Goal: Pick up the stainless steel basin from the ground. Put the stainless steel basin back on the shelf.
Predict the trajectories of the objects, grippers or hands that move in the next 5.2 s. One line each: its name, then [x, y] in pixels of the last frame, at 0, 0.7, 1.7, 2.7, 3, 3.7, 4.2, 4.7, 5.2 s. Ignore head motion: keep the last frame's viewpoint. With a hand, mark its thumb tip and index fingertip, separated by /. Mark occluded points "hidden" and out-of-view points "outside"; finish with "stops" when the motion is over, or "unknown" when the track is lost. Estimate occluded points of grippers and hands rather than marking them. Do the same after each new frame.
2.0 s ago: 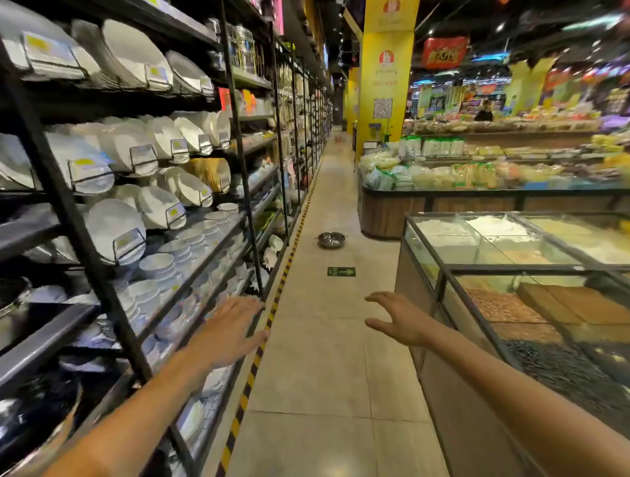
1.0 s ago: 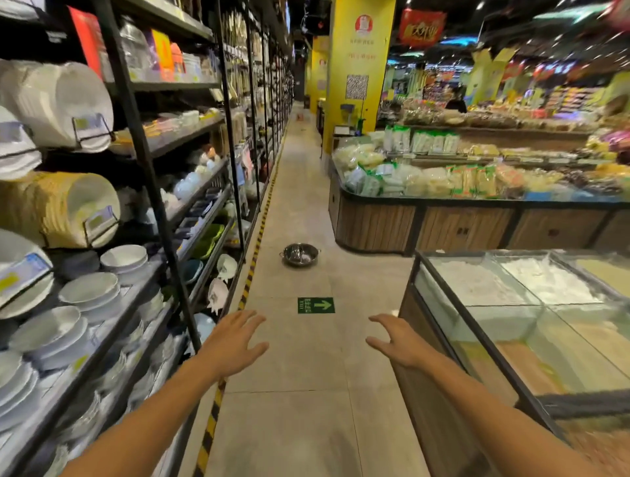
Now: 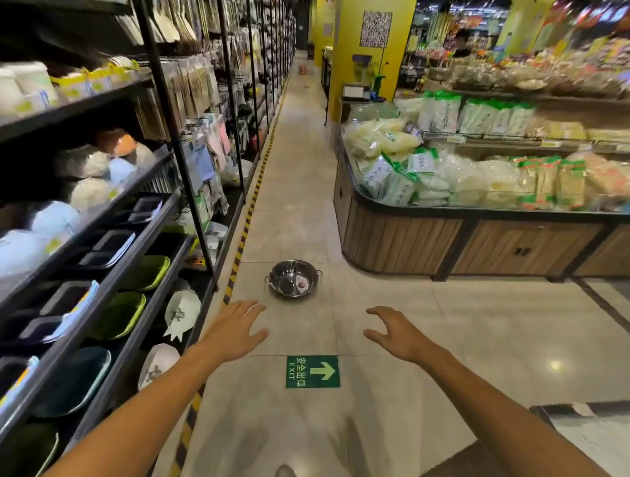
divided stainless steel basin with two handles: [293, 279] [293, 279] [293, 279] [294, 254] [292, 202] [291, 160] [266, 178] [248, 249] [254, 392]
left hand: [268, 328]/[264, 304] [283, 228]/[275, 224] [277, 265]/[271, 262] [276, 257]/[264, 252] [271, 205]/[262, 195] [264, 162]/[247, 151] [252, 186]/[224, 183] [268, 269]/[245, 280] [326, 428]/outside
right hand: [363, 331]/[368, 312] [339, 225]/[342, 223] [315, 260]/[319, 258] [313, 249]/[318, 243] [313, 198]/[320, 192] [317, 152]/[322, 143] [283, 163]/[276, 153] [242, 218]/[216, 207] [207, 342]/[154, 352]

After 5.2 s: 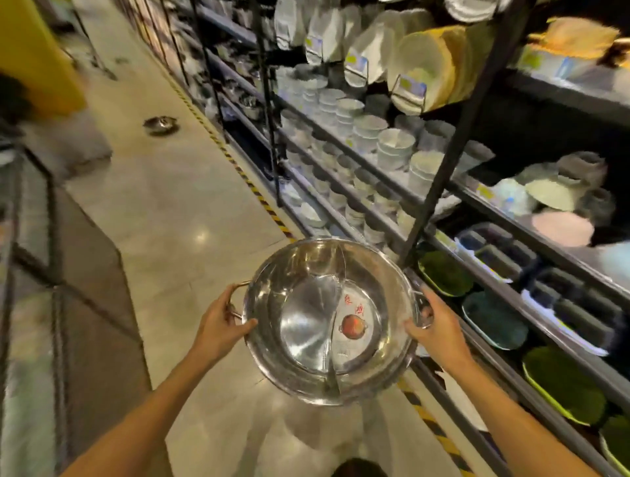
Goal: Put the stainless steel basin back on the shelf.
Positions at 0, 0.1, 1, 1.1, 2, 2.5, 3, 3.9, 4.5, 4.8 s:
divided stainless steel basin with two handles: [331, 321] [314, 295] [206, 172] [197, 163] [156, 99] [158, 84] [179, 93] [220, 145] [238, 140] [239, 142]
left hand: [258, 322]/[243, 284] [245, 303]/[227, 270] [164, 188]/[137, 176] [156, 176]/[132, 162] [126, 105]/[113, 95] [134, 88]/[126, 81] [158, 96]/[152, 91] [205, 141]/[204, 139] [225, 137]/[224, 132] [226, 140]/[224, 134]
right hand: [399, 320]/[421, 285] [377, 289]/[396, 259] [243, 157]/[244, 140] [234, 150]/[237, 134] [187, 97]/[191, 89] [182, 86]/[194, 81] [200, 98]/[210, 94] [242, 150]/[249, 147] [257, 145]/[265, 140] [257, 146]/[265, 143]

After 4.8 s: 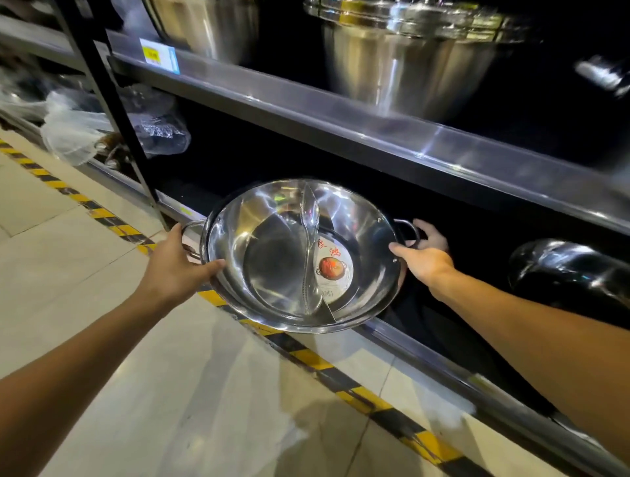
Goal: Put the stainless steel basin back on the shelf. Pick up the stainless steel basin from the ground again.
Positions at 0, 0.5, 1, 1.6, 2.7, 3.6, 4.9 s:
divided stainless steel basin with two handles: [304, 256] [342, 235] [361, 243] [366, 248] [366, 248] hidden hidden
left hand: [226, 263]/[202, 230] [270, 235]/[231, 210] [300, 256]/[276, 221] [325, 308]/[317, 265] outside unknown
right hand: [392, 248]/[414, 224] [405, 257]/[437, 226] [407, 279]/[430, 244] [400, 313]/[403, 280] outside unknown

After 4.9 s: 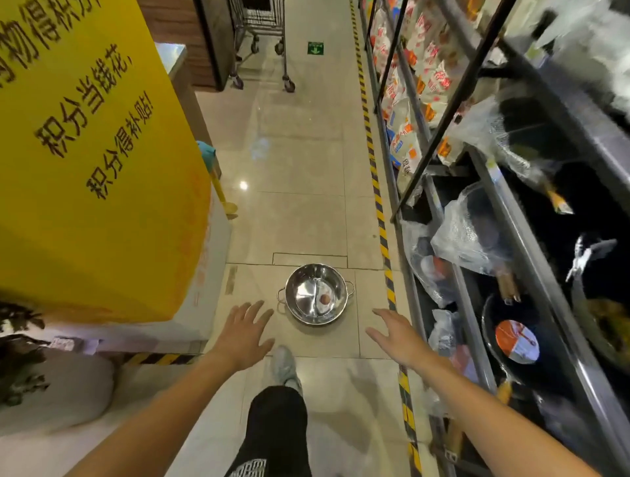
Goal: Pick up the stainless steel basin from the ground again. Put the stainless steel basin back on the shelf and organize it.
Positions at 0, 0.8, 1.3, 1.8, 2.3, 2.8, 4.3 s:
divided stainless steel basin with two handles: [316, 294] [316, 294] [315, 289] [314, 269] [317, 212] [340, 291] outside
left hand: [275, 335]/[270, 305] [298, 295]/[290, 282] [294, 307]/[277, 292] [291, 280]/[272, 262] [275, 213]/[255, 190] [274, 284]/[254, 228] outside
right hand: [368, 329]/[374, 311] [348, 283]/[353, 275] [342, 296]/[352, 282] [346, 276]/[356, 260] [363, 227]/[387, 205] [404, 328]/[450, 299] outside

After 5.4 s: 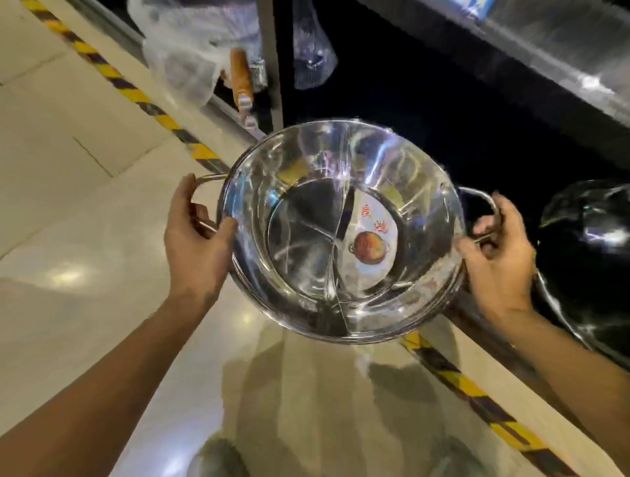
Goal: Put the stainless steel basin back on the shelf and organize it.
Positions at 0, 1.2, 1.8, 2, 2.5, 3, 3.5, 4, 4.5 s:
divided stainless steel basin with two handles: [342, 231] [416, 175] [419, 156] [414, 164] [421, 171] [424, 147] [422, 144] [424, 139] [429, 143]
left hand: [234, 211]/[197, 175] [346, 201]/[314, 138] [353, 163]/[331, 113] [352, 170]/[330, 124] [360, 218]/[355, 178] [356, 189]/[357, 153] [373, 202]/[380, 164] [375, 205]/[383, 166] [402, 201]/[404, 163]
right hand: [456, 236]/[487, 201] [482, 204]/[510, 168] [464, 193]/[498, 165] [458, 198]/[492, 171] [448, 226]/[471, 197] [439, 222]/[461, 189] [424, 223]/[446, 186] [425, 216]/[445, 183] [438, 220]/[458, 180]

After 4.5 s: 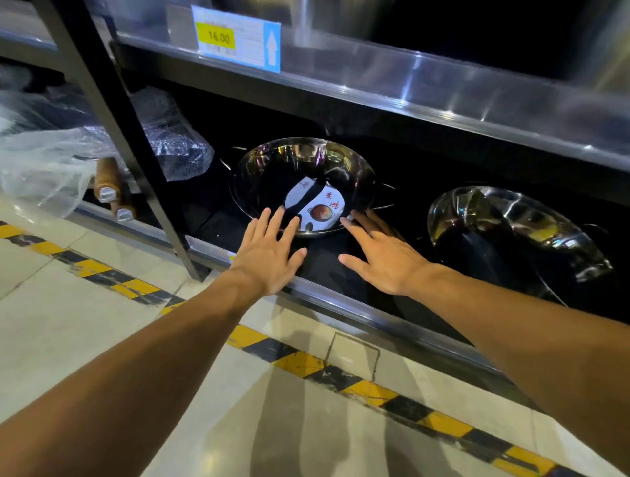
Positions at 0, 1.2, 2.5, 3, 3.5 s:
divided stainless steel basin with two handles: [517, 248] [533, 264] [543, 264] [536, 260] [536, 260]
divided stainless steel basin with two handles: [302, 187] [340, 198] [334, 196] [318, 193] [317, 194]
left hand: [303, 246]/[295, 213] [448, 283]/[445, 248] [390, 267]/[380, 220] [336, 272]/[321, 231] [336, 277]/[327, 233]
right hand: [341, 253]/[345, 214] [584, 371]/[570, 318] [527, 355]/[534, 301] [498, 343]/[511, 293] [493, 341]/[503, 288]

